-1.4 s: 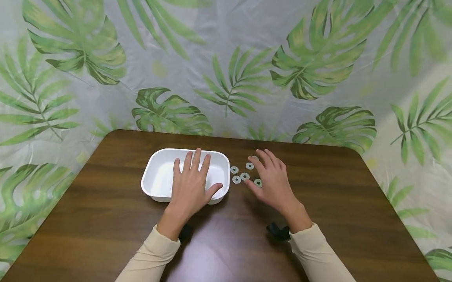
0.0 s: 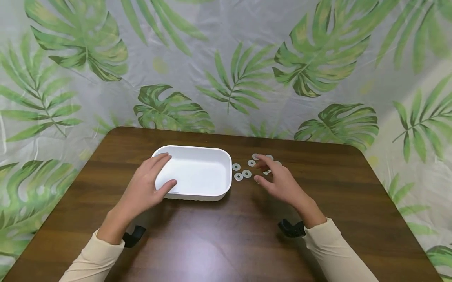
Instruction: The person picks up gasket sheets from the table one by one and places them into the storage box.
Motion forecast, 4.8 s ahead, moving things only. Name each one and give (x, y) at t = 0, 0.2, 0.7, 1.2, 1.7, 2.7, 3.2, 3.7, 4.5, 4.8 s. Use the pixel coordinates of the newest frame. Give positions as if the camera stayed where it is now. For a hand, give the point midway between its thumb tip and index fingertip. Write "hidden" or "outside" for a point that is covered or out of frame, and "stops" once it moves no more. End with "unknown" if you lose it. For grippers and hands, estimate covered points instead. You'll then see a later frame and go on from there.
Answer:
left hand: (178, 169) (163, 168) (158, 170) (159, 171) stops
right hand: (257, 167) (254, 166) (247, 169) (255, 165) (264, 158) (273, 152) (261, 153) stops

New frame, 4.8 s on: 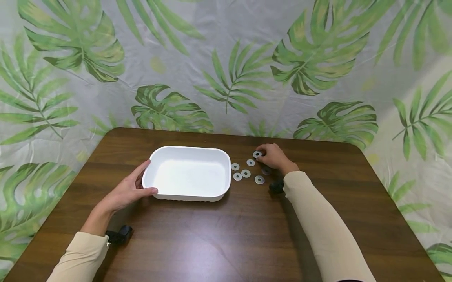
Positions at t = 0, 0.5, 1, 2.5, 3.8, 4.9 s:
gray ring gasket: (257, 154) (259, 149) (255, 149) (212, 156) (189, 164) (192, 180)
right hand: (259, 154) (261, 150) (257, 149) (212, 158) (192, 166) (255, 159)

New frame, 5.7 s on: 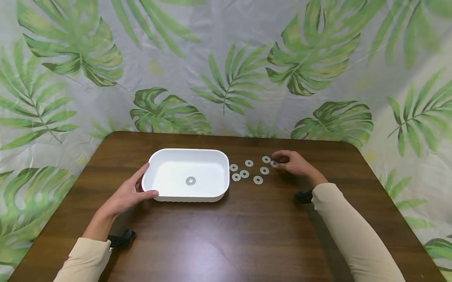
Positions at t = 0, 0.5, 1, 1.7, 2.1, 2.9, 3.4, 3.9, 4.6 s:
gray ring gasket: (274, 164) (274, 164) (275, 164) (277, 162) (276, 162) (273, 155) (261, 151) (235, 156) (207, 162)
right hand: (277, 160) (276, 163) (275, 164) (277, 163) (278, 162) (274, 155) (261, 151) (237, 157) (208, 163)

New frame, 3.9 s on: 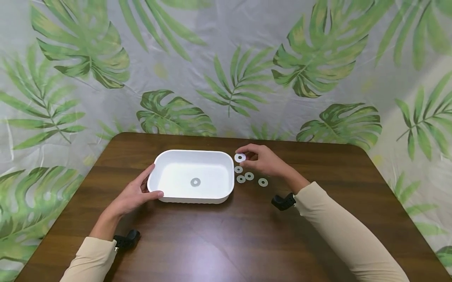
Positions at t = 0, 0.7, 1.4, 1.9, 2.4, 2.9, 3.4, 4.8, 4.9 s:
gray ring gasket: (240, 157) (211, 163) (202, 169) (203, 172) (206, 179) stops
right hand: (242, 158) (213, 165) (204, 170) (205, 168) (222, 166) (265, 171) (284, 167) (274, 161) (273, 160)

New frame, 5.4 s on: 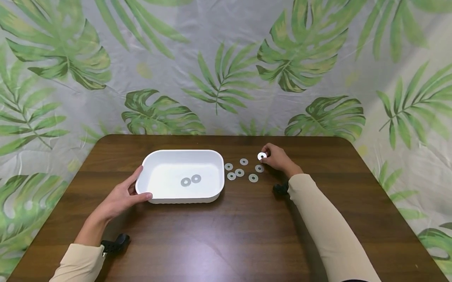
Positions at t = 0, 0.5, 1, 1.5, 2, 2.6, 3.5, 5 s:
gray ring gasket: (262, 157) (262, 156) (262, 156) (261, 153) (254, 150) (229, 152) (204, 158) (207, 180)
right hand: (264, 156) (263, 157) (264, 156) (263, 154) (254, 151) (231, 154) (205, 160) (231, 157)

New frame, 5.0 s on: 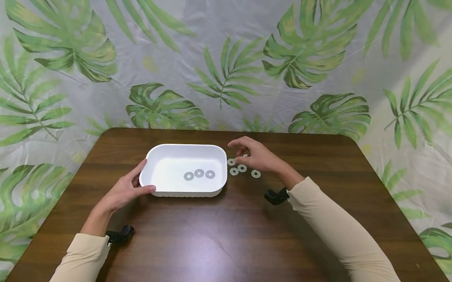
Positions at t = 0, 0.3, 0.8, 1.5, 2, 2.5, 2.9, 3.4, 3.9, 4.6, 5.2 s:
gray ring gasket: (232, 162) (232, 162) (232, 162) (232, 162) (232, 161) (232, 160) (235, 160) (238, 159) (237, 157) (224, 153) (207, 154)
right hand: (234, 153) (247, 158) (242, 161) (234, 161) (236, 159) (234, 159) (236, 159) (240, 159) (239, 158) (226, 154) (209, 156)

